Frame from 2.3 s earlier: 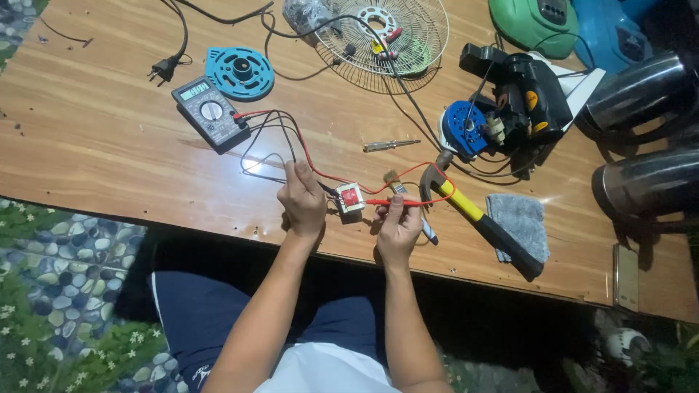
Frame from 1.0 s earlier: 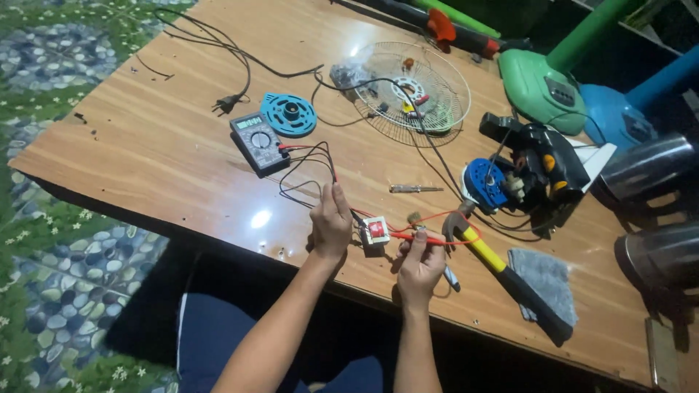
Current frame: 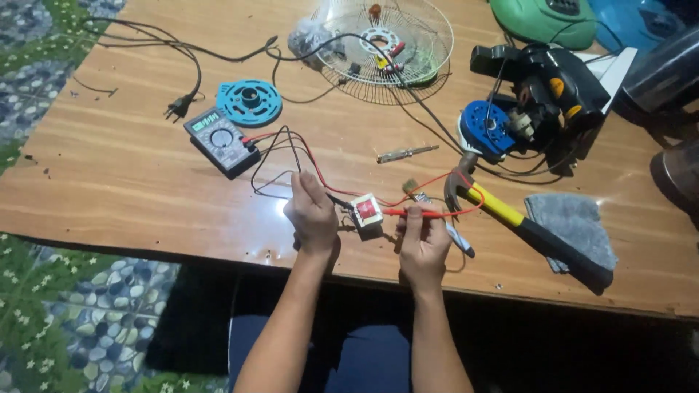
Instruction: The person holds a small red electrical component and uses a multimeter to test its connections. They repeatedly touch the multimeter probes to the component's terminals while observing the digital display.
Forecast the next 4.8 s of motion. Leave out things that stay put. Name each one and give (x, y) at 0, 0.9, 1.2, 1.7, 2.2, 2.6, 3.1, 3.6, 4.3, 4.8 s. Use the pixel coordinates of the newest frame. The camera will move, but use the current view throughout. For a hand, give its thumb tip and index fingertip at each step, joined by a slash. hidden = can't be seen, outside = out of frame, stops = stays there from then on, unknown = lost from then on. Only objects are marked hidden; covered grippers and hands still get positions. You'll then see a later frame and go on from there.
black digital multimeter: (222, 140) (222, 140) (222, 140) (207, 126) (241, 119) (337, 118) (347, 121) stops
red multimeter probe: (413, 213) (410, 211) (388, 149) (224, 115) (254, 97) (307, 112) (400, 138) (411, 205) (410, 209) (417, 209)
right hand: (416, 205)/(405, 212) (425, 201)/(405, 208) (390, 131)/(374, 142) (205, 159)/(214, 129) (236, 148)/(258, 118) (316, 136)/(355, 115) (394, 145)/(388, 140) (418, 199)/(409, 204) (416, 204)/(407, 205) (429, 205)/(415, 206)

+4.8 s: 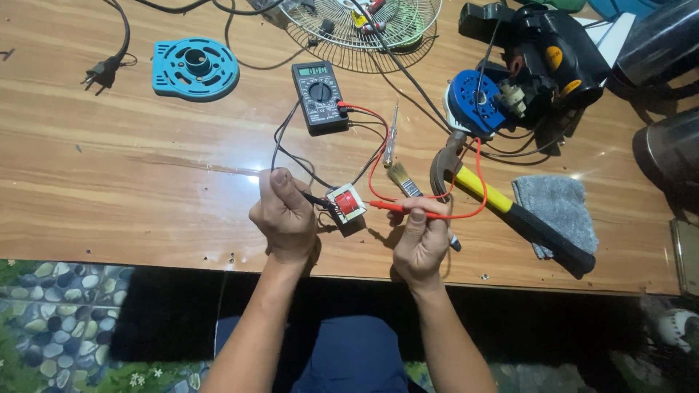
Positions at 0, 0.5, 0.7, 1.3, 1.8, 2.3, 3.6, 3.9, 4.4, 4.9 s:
left hand: (272, 172)/(296, 190) (275, 172)/(296, 190) (275, 173)/(298, 191) (275, 174)/(296, 191) (276, 172)/(297, 192) (277, 176)/(298, 190) (288, 184)/(302, 195) (286, 184)/(301, 195) stops

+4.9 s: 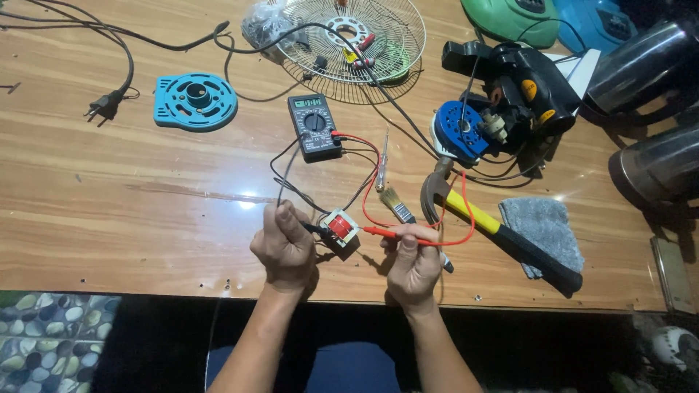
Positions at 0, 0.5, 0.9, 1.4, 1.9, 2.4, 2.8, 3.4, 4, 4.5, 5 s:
left hand: (282, 207)/(300, 218) (268, 208)/(292, 217) (272, 208)/(289, 212) (300, 211)/(304, 210) (292, 211)/(301, 215) (297, 215)/(308, 216) (297, 216)/(307, 214) (305, 220)/(311, 221) stops
right hand: (411, 234)/(395, 232) (397, 233)/(385, 234) (402, 233)/(389, 234) (398, 233)/(385, 233) stops

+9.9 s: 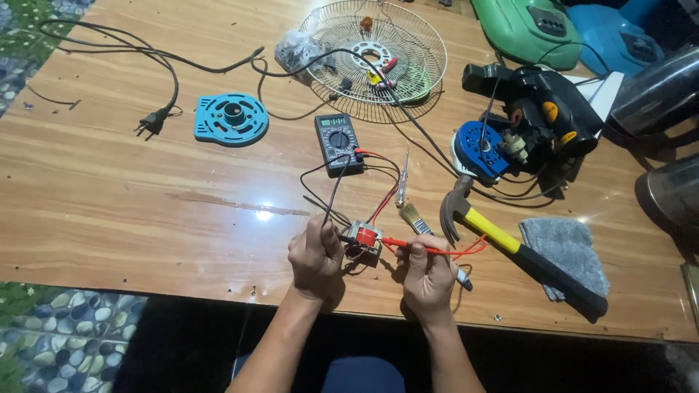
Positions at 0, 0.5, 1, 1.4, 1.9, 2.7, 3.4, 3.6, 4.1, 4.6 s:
left hand: (328, 228)/(335, 228) (328, 228)/(335, 233) (330, 228)/(333, 229) (331, 227)/(337, 234) (332, 226)/(338, 233) (330, 225)/(336, 229) (331, 225)/(337, 229) (329, 226)/(337, 228) (309, 223)/(322, 220) (335, 231)/(340, 230)

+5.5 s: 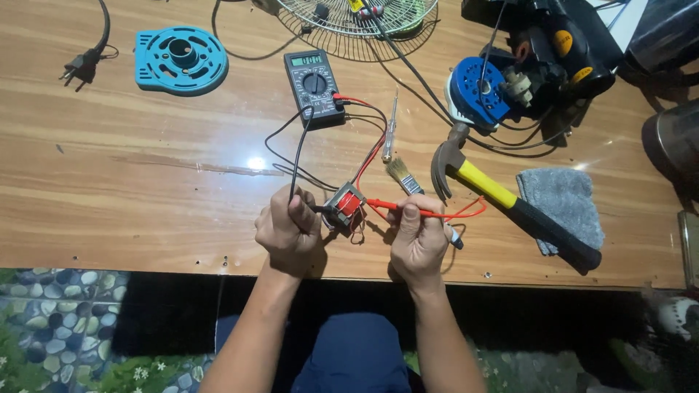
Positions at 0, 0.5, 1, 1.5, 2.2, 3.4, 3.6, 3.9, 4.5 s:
small transformer with red coil: (347, 204) (347, 207) (347, 208) (345, 208) (345, 210) (349, 209) (352, 210) (357, 210) (367, 217)
red multimeter probe: (400, 209) (402, 213) (402, 213) (400, 213) (401, 214) (404, 214) (406, 213) (412, 212) (421, 218)
black multimeter probe: (321, 210) (316, 209) (314, 212) (322, 215) (322, 216) (327, 214) (328, 217) (330, 217) (343, 225)
left hand: (297, 199)/(309, 197) (293, 198)/(305, 193) (296, 201)/(306, 197) (313, 225)/(322, 211) (318, 225)/(328, 212) (315, 220)/(326, 208) (318, 225)/(333, 209) (311, 224)/(326, 212) (312, 231)/(332, 219)
right hand: (415, 203)/(399, 207) (420, 207)/(406, 213) (417, 207)/(402, 212) (416, 208)/(401, 213) (416, 206)/(401, 211) (417, 206)/(402, 213) (417, 206)/(400, 215) (417, 206)/(401, 214) (427, 215)/(412, 226)

